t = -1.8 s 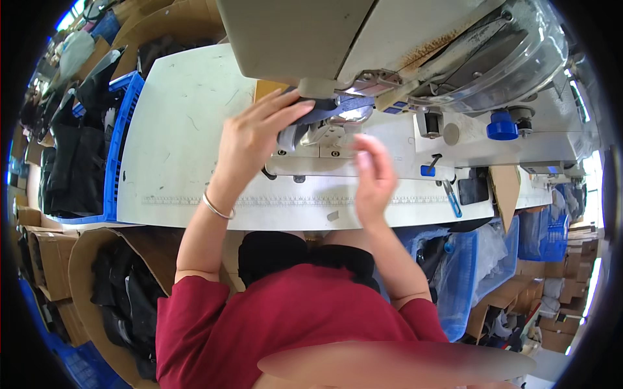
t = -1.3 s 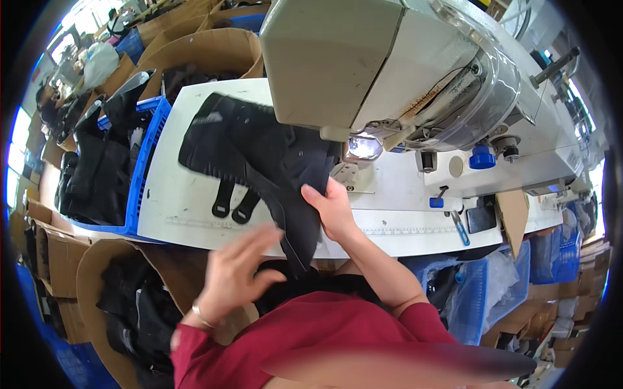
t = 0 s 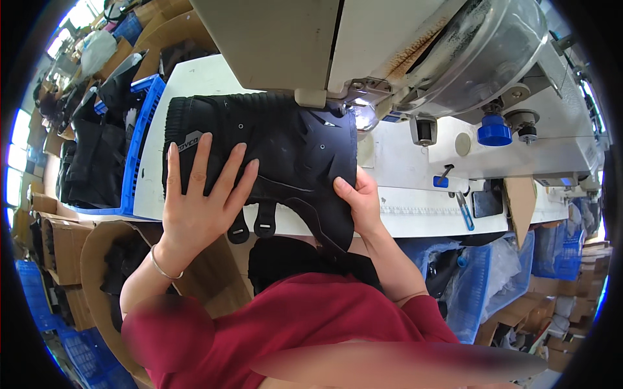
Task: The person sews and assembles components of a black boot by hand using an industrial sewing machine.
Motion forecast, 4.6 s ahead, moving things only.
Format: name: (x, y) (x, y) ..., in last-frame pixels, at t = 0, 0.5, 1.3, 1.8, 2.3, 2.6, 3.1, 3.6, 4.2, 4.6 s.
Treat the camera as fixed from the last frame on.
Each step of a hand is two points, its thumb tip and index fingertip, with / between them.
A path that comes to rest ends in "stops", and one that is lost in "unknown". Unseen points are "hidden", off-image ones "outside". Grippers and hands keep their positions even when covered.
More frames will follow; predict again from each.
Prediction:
black boot upper: (268, 154) (272, 155) (297, 136) (299, 134) (291, 168) (283, 171) (278, 155) (270, 157) (272, 152) (265, 187)
blue thread snips: (464, 212) (464, 212) (464, 212) (464, 212) (464, 212) (464, 212) (464, 206) (378, 162) (349, 156) (420, 202)
left hand: (232, 189)/(248, 163) (230, 182)/(245, 156) (234, 130)/(251, 88) (248, 123)/(250, 83) (237, 196)/(226, 162) (240, 194)/(233, 153) (238, 180)/(229, 138) (235, 183)/(224, 141) (232, 175)/(225, 132) (213, 206)/(202, 171)
right hand: (334, 177)/(328, 167) (342, 204)/(333, 206) (341, 139)/(326, 142) (369, 171)/(357, 165) (312, 192)/(314, 171) (312, 205)/(316, 177) (462, 212)/(469, 206) (382, 168)/(381, 155) (352, 159)/(352, 149) (418, 207)/(418, 196)

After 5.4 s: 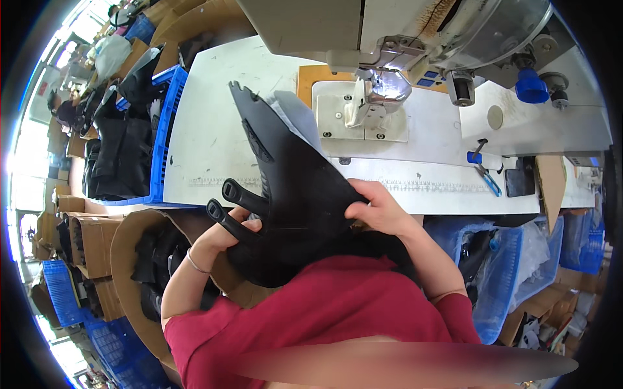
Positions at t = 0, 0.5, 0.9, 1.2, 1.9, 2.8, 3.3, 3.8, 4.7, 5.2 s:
black boot upper: (292, 199) (296, 223) (303, 185) (307, 147) (302, 135) (301, 122) (300, 107) (301, 88) (179, 122) hidden
left hand: (260, 222)/(266, 211) (306, 179)/(309, 179) (278, 62)/(273, 47) (295, 224)/(300, 170) (262, 172)/(280, 152) (272, 175)/(281, 126) (270, 138)/(284, 115) (278, 106)/(284, 76) (183, 158)/(156, 152) (208, 228)/(208, 224)
right hand: (340, 211)/(333, 195) (309, 221)/(324, 206) (341, 173)/(340, 167) (364, 132)/(350, 132) (371, 120)/(358, 116) (369, 156)/(363, 146) (373, 133)/(367, 135) (392, 123)/(385, 116) (417, 117)/(410, 115) (413, 148)/(410, 142)

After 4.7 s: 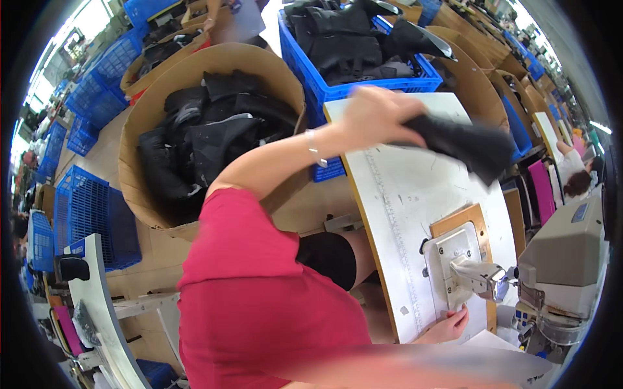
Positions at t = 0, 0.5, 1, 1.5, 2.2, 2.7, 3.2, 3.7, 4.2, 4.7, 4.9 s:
black boot upper: hidden hidden outside outside outside outside (427, 350) (421, 344) (423, 323) (434, 318) (435, 319)
left hand: (418, 144)/(418, 113) (321, 163)/(323, 161) (364, 285)/(363, 280) (354, 290)/(354, 286) (354, 285)/(353, 282) (367, 333)/(385, 330) (343, 314)/(351, 320) (433, 319)/(451, 323) (432, 301)/(425, 303) (429, 297)/(424, 301) (429, 297)/(426, 301)
right hand: (465, 310)/(464, 304) (446, 319)/(448, 314) (342, 373)/(342, 371) (276, 384)/(278, 380) outside outside outside/(416, 387) (437, 379)/(442, 370) (456, 319)/(460, 311) (427, 319)/(451, 318) (426, 317)/(445, 315)

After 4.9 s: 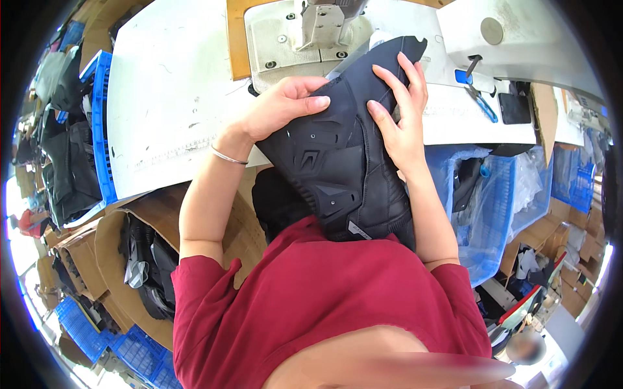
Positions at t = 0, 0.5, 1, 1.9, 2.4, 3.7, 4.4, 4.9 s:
black boot upper: (341, 146) (340, 146) (347, 138) (354, 160) (360, 199) (324, 106) (302, 120) (304, 117)
right hand: (370, 105)/(378, 74) (371, 106)/(378, 76) (372, 105)/(381, 75) (354, 121)/(375, 122) (407, 144)/(410, 110) (376, 9)/(394, 11) (357, 7)/outside (361, 5)/outside

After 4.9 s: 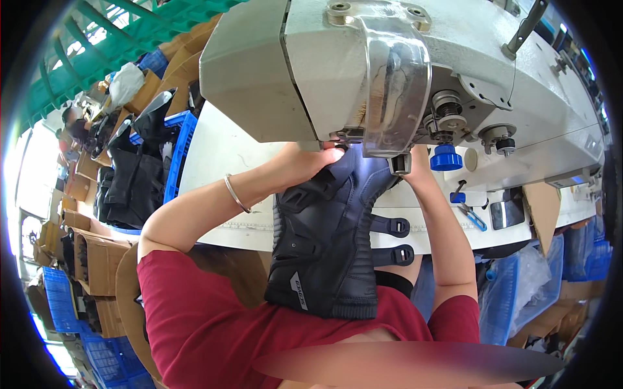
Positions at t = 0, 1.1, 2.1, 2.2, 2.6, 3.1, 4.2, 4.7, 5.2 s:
black boot upper: (328, 231) (330, 234) (332, 234) (332, 235) (333, 235) (334, 235) (342, 224) (336, 225) (332, 222)
left hand: (338, 154)/(341, 144) (337, 155)/(340, 144) (337, 152)/(334, 147) (337, 154)/(334, 149) (336, 151)/(335, 147) (337, 149)/(336, 145) (336, 157)/(353, 150) (337, 160)/(346, 127) (335, 155)/(342, 129)
right hand: (378, 154)/(384, 138) (382, 140)/(378, 127) (386, 146)/(386, 142) (386, 147)/(386, 142) (382, 143)/(384, 138) (380, 147)/(383, 138) (371, 281)/(374, 242) (355, 277)/(364, 244) (357, 271)/(362, 244)

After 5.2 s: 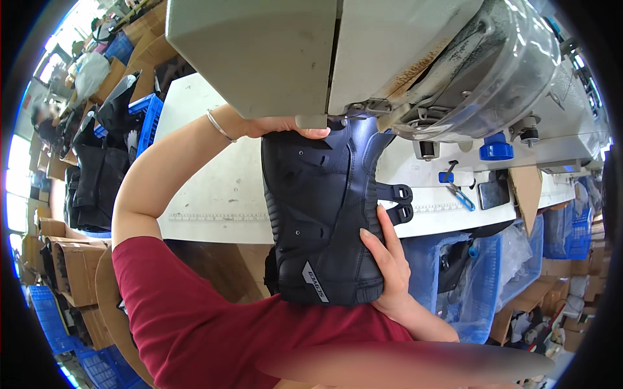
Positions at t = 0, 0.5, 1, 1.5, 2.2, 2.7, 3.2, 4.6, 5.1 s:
black boot upper: (327, 209) (326, 208) (324, 205) (335, 206) (361, 200) (361, 196) (367, 193) (389, 177) (388, 174)
left hand: (330, 133)/(333, 104) (325, 122)/(332, 100) (328, 111)/(334, 95) (328, 114)/(330, 101) (334, 128)/(334, 116) (330, 122)/(334, 115) (333, 117)/(344, 112) (313, 117)/(328, 117) (300, 133)/(331, 137)
right hand: (355, 260)/(362, 232) (346, 270)/(355, 229) (347, 262)/(353, 220) (368, 245)/(372, 210) (407, 214)/(408, 186) (407, 202)/(410, 179) (413, 194)/(417, 168) (446, 156)/(440, 129) (463, 173)/(455, 133)

